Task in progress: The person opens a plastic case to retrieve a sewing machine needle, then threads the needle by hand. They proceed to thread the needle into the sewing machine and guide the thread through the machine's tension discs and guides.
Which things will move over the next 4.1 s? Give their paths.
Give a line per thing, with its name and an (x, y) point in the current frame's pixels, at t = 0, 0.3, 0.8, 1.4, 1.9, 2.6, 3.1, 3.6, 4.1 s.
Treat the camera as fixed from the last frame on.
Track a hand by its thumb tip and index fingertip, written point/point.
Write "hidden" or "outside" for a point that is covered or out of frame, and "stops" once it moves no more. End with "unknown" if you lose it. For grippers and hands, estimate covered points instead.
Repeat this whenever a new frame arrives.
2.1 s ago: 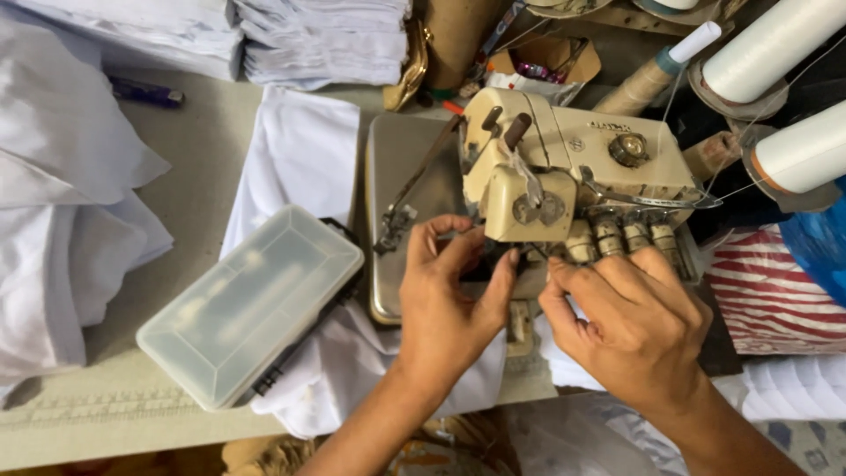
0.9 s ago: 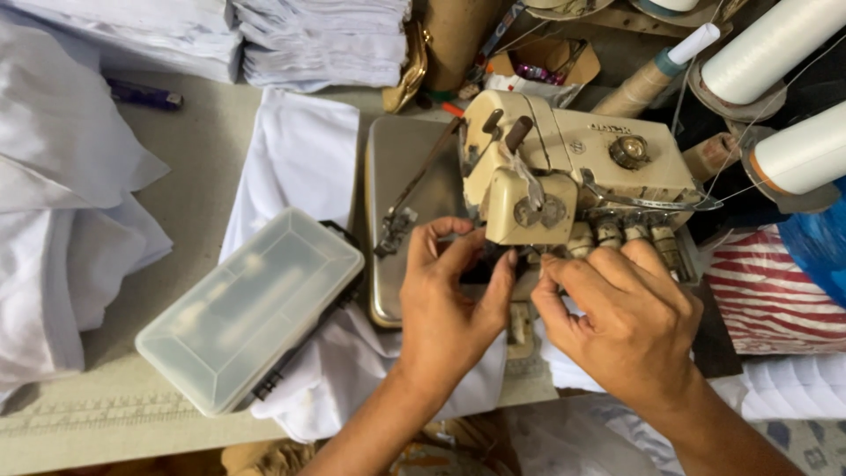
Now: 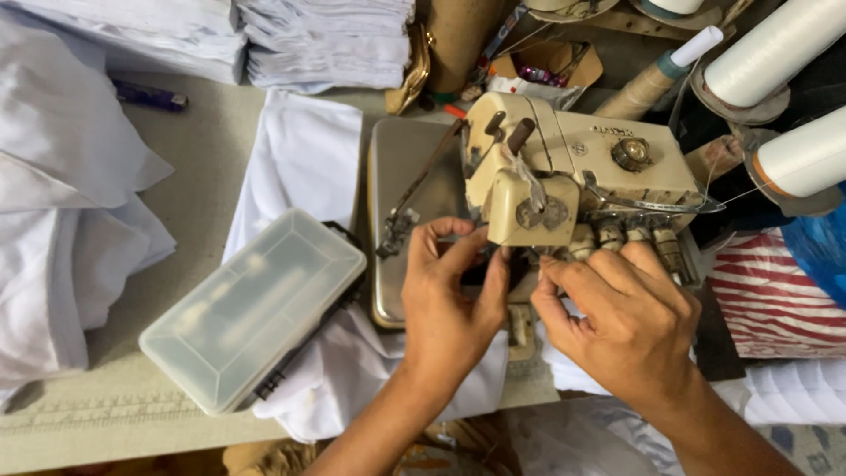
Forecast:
black metal tweezers: (537, 258) (536, 259) (585, 307) (547, 293) (547, 292) (543, 295) (564, 317) (560, 318) (520, 347)
left hand: (499, 250)/(494, 233) (501, 246)/(497, 230) (497, 243)/(491, 232) (498, 244)/(492, 232) (499, 244)/(493, 232) (465, 248)/(466, 246) (479, 292)/(478, 291) (479, 302)/(478, 298) (492, 316)/(488, 314)
right hand: (546, 256)/(556, 278) (546, 255)/(554, 275) (567, 283)/(571, 282) (545, 281)/(551, 278) (543, 278)/(550, 276) (541, 296)/(550, 288) (562, 320)/(570, 303) (545, 326)/(536, 306) (523, 349)/(507, 329)

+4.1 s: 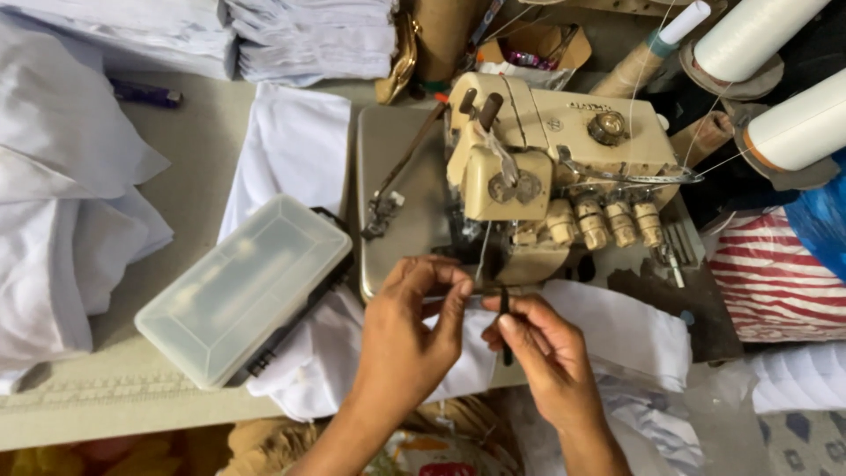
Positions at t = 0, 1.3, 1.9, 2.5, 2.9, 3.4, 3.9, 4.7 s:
black metal tweezers: (504, 320) (476, 315) (476, 314) (472, 259) (465, 253) (464, 251) (478, 268) (479, 300)
left hand: (468, 285)/(467, 285) (456, 271)/(453, 270) (461, 272)/(457, 265) (449, 272)/(445, 246) (458, 280)/(448, 250) (461, 284)/(452, 251) (454, 264)/(456, 242) (468, 243)/(481, 246)
right hand: (506, 322)/(491, 303) (480, 311)/(478, 299) (479, 306)/(480, 299) (481, 239)/(485, 242) (475, 231)/(481, 233) (474, 227)/(481, 230) (481, 251)/(487, 255) (486, 288)/(490, 282)

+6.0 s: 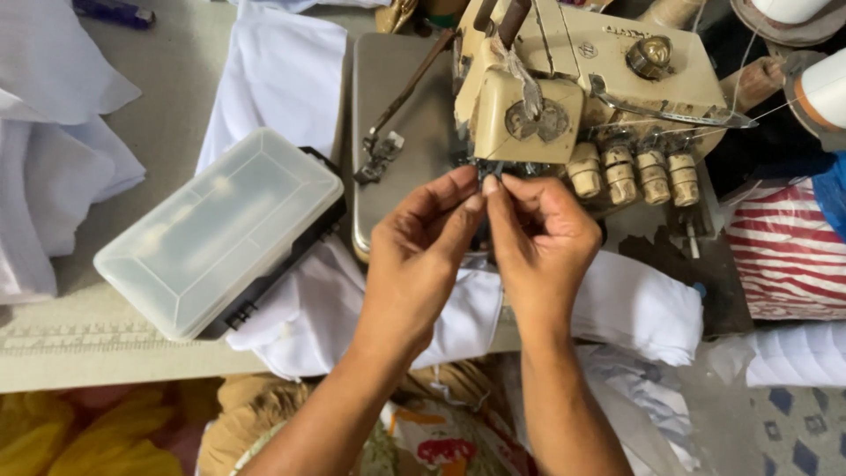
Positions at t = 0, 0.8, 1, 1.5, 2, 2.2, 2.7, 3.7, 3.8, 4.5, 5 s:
black metal tweezers: (485, 212) (481, 216) (478, 219) (471, 265) (493, 230) (494, 207) (498, 190) (478, 247) (478, 247) (563, 294) (560, 262)
left hand: (480, 206)/(476, 172) (476, 210)/(471, 171) (470, 222)/(464, 174) (476, 211)/(480, 220) (471, 200)/(456, 170) (463, 203)/(453, 177) (462, 205)/(453, 176) (478, 195)/(475, 195) (469, 193)/(471, 201) (483, 275)/(483, 275) (444, 175)/(437, 181)
right hand: (493, 184)/(496, 187) (484, 183)/(493, 186) (482, 192)/(492, 189) (471, 262)/(467, 239) (491, 232)/(496, 231) (493, 212)/(497, 212) (492, 191)/(498, 192) (480, 263)/(483, 269) (477, 269)/(481, 273) (533, 301)/(515, 273) (551, 266)/(525, 228)

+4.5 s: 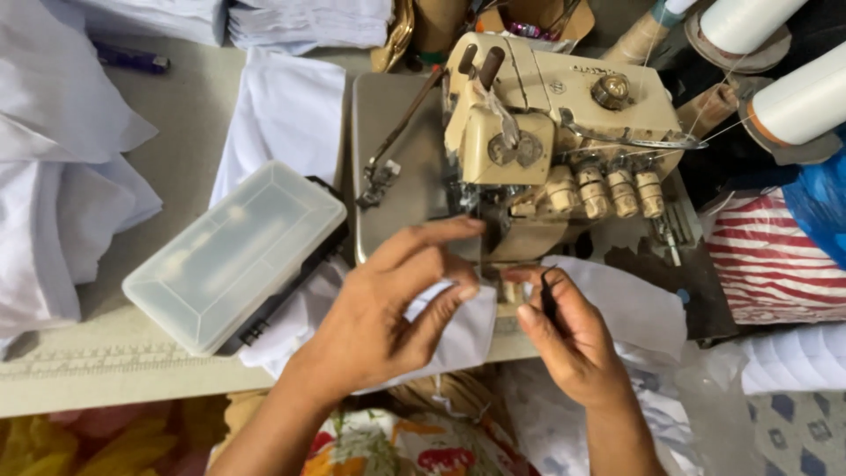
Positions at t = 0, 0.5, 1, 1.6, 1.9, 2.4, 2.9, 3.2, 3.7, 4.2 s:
black metal tweezers: (547, 299) (544, 270) (527, 227) (510, 215) (512, 213) (511, 216) (516, 220) (516, 229) (513, 235) (504, 244)
left hand: (470, 281)/(471, 282) (432, 195)/(427, 201) (439, 198)/(437, 203) (437, 201)/(434, 206) (436, 201)/(433, 204) (434, 200)/(430, 200) (449, 193)/(450, 192) (457, 191)/(457, 189) (458, 193)/(459, 191) (456, 216)/(455, 219)
right hand: (520, 306)/(504, 282) (535, 275)/(511, 241) (528, 246)/(525, 224) (504, 211)/(512, 208) (508, 212)/(515, 209) (504, 212)/(510, 208) (520, 218)/(519, 221) (522, 233)/(520, 237) (517, 236)/(518, 241) (501, 241)/(507, 235)

